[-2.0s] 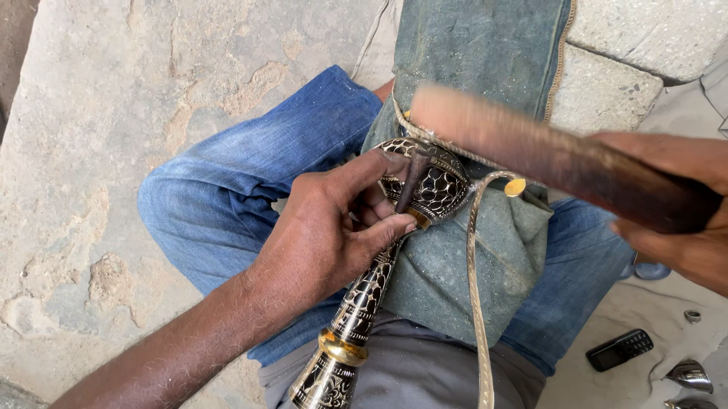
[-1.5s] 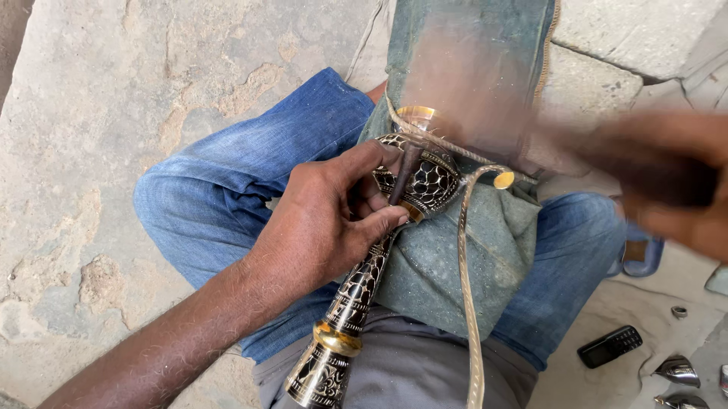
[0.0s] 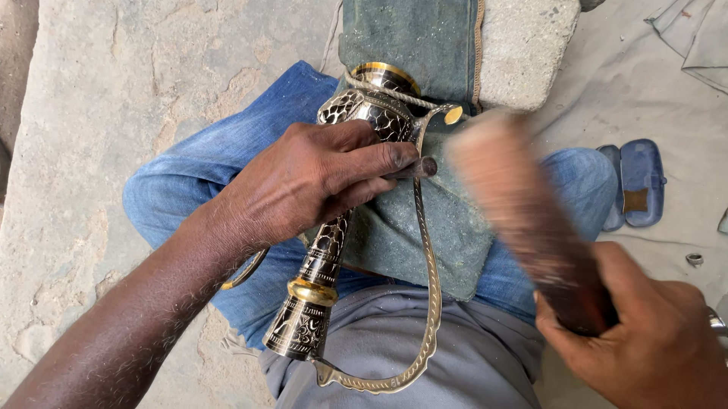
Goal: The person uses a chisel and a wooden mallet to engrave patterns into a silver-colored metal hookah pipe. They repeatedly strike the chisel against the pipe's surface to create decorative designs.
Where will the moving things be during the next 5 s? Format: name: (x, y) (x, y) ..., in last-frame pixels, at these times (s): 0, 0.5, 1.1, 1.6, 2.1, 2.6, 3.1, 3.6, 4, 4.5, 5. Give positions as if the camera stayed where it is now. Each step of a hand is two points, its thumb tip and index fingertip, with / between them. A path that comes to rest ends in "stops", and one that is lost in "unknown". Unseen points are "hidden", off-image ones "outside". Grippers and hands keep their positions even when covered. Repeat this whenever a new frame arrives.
small metal chisel: (409, 169) (407, 157) (401, 156) (411, 152) (406, 157) (363, 139) (362, 127) (366, 124) (369, 128) (362, 129) (338, 116)
wooden stick mallet: (537, 229) (572, 205) (529, 215) (662, 165) (534, 212) (687, 219) (558, 118) (714, 44) (569, 124) (605, 76) (581, 31)
left hand: (389, 190)/(412, 151) (386, 182)/(410, 142) (383, 181)/(403, 138) (384, 178)/(410, 134) (385, 180)/(411, 141) (369, 171)/(361, 113) (367, 168)/(357, 104) (368, 165)/(358, 104) (371, 163)/(361, 103) (367, 161)/(358, 106) (354, 154)/(335, 103)
right hand: (538, 306)/(570, 266) (557, 292)/(585, 248) (546, 278)/(573, 250) (554, 278)/(588, 257) (537, 284)/(571, 247) (614, 254)/(629, 242) (635, 170)/(634, 121) (662, 160)/(657, 142) (661, 160)/(652, 145) (655, 174)/(652, 141) (617, 121)/(622, 64)

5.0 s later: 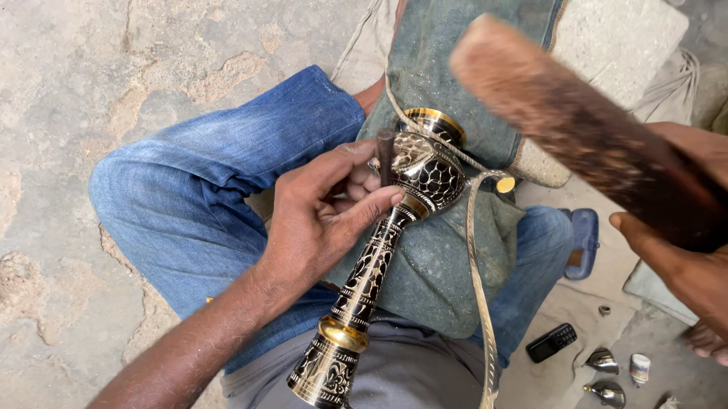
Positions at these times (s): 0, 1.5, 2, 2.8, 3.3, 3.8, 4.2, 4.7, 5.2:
small metal chisel: (386, 160) (388, 158) (388, 157) (390, 157) (391, 156) (303, 228) (365, 292) (362, 256) (368, 251)
wooden stick mallet: (591, 136) (489, 105) (487, 107) (582, 13) (567, 19) (540, 262) (482, 309) hidden hidden
left hand: (394, 200)/(385, 147) (401, 198)/(379, 149) (402, 197)/(383, 147) (403, 197)/(379, 145) (403, 195)/(385, 142) (337, 271)/(317, 232) (389, 323)/(367, 291) (384, 285)/(370, 252) (389, 276)/(371, 253)
right hand: (605, 217)/(617, 172) (584, 131)/(541, 68) (572, 132)/(532, 69) (521, 83)/(515, 12) (529, 112)/(523, 31) (522, 278)/(545, 243) (629, 237)/(668, 200) outside outside

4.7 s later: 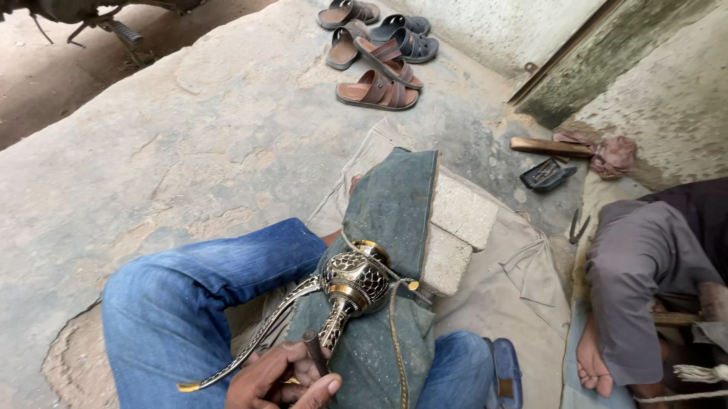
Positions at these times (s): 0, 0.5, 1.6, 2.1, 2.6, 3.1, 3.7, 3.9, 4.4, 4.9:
small metal chisel: (315, 353) (320, 353) (351, 292) (375, 315) (384, 339) (388, 346) (389, 344) (386, 336) stops
left hand: (331, 378)/(321, 351) (335, 376)/(322, 356) (345, 316)/(347, 295) (353, 337)/(381, 314) (358, 351)/(396, 331) (355, 354)/(397, 337) (360, 354)/(401, 335) (367, 351)/(408, 329) (365, 351)/(405, 330) (361, 347)/(404, 326)
right hand: (576, 328)/(588, 300) (575, 328)/(584, 301) outside/(398, 388) outside/(441, 403) outside outside outside outside outside outside

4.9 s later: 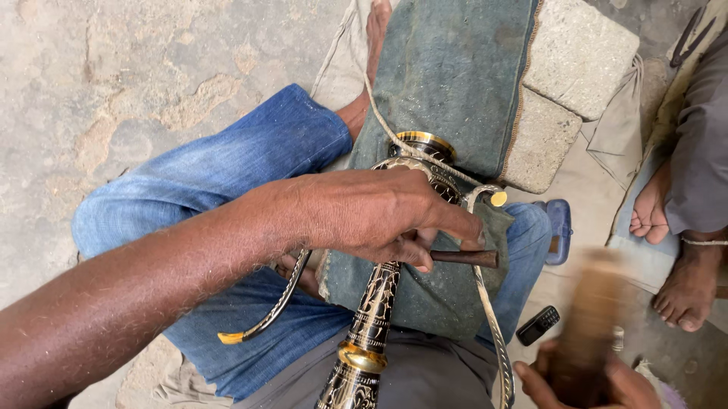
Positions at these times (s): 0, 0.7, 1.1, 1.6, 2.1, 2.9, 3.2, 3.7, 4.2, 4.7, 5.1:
small metal chisel: (463, 257) (470, 253) (464, 252) (459, 257) (438, 222) (450, 215) (449, 220) (454, 239) stops
wooden stick mallet: (588, 329) (628, 330) (551, 308) (579, 322) (585, 268) (622, 203) (566, 220) (600, 320) (534, 286) (490, 290) (492, 290)
left hand: (427, 273)/(482, 240) (434, 276)/(486, 241) (434, 268)/(487, 238) (427, 265)/(478, 243) (418, 251)/(436, 207) (425, 248)/(447, 205) (416, 248)/(442, 209) (437, 260)/(453, 231) (442, 262)/(473, 232) (435, 264)/(468, 237) (434, 259)/(467, 230)
right hand: (525, 355)/(557, 339) (523, 366)/(543, 347) (498, 358)/(517, 329) (493, 349)/(511, 337) (531, 329)/(553, 299) (565, 280)/(583, 246) (553, 290)/(560, 251) (529, 315)/(547, 315) (490, 359)/(514, 326) (478, 354)/(500, 322) (475, 354)/(500, 323)

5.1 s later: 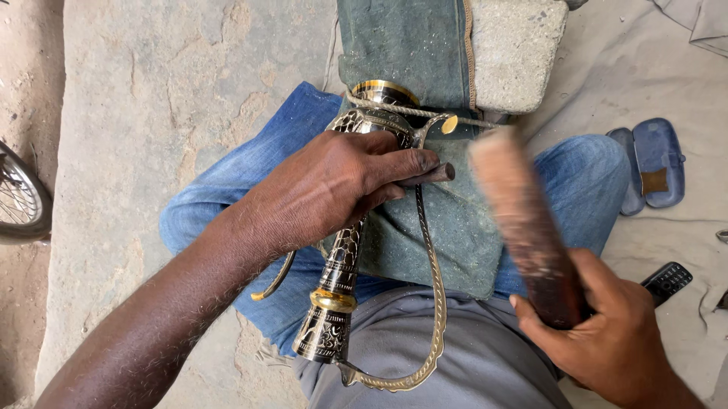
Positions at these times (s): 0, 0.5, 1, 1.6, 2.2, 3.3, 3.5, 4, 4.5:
wooden stick mallet: (530, 232) (560, 234) (635, 222) (596, 223) (595, 230) (601, 237) (621, 240) (533, 255) (610, 255)
left hand: (405, 196)/(438, 160) (403, 194)/(441, 156) (404, 192)/(443, 156) (406, 194)/(448, 156) (409, 195)/(448, 158) (409, 190)/(454, 167) (413, 189)/(456, 168) (413, 181)/(456, 167) (411, 178)/(456, 170)
right hand: (517, 307)/(546, 269) (513, 304)/(540, 271) (535, 294)/(558, 268) (519, 301)/(544, 271) (525, 309)/(547, 269) (517, 306)/(545, 275) (520, 306)/(545, 274) (530, 318)/(557, 264) (536, 319)/(567, 286)

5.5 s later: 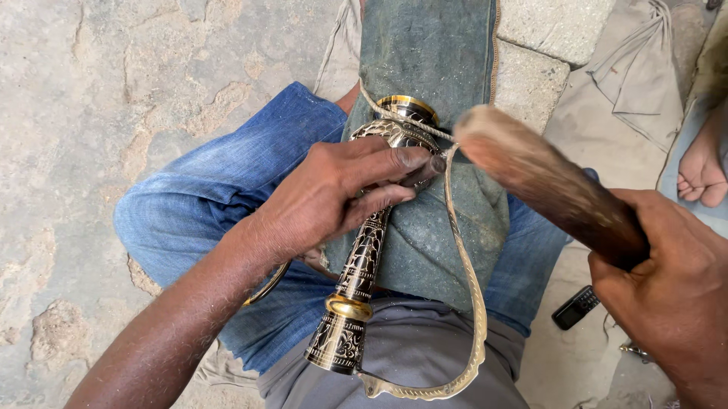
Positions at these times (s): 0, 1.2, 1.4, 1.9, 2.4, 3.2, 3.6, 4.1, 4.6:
small metal chisel: (423, 172) (435, 176) (436, 177) (437, 181) (440, 185) (440, 190) (393, 148) stops
wooden stick mallet: (554, 187) (626, 178) (614, 188) (667, 225) (698, 228) (575, 218) (644, 263) (572, 91) (543, 79)
left hand: (411, 198)/(430, 153) (416, 205)/(448, 161) (416, 205)/(449, 161) (414, 200)/(455, 160) (415, 206)/(460, 167) (419, 207)/(461, 170) (395, 187)/(397, 136) (394, 179)/(387, 125) (396, 183)/(392, 130)
right hand: (602, 247)/(614, 208) (585, 249)/(605, 214) (577, 249)/(601, 217) (577, 243)/(591, 231) (596, 243)/(614, 238) (600, 256)/(614, 240) (539, 257)/(574, 234) (694, 152)/(668, 88) (654, 142)/(625, 89)

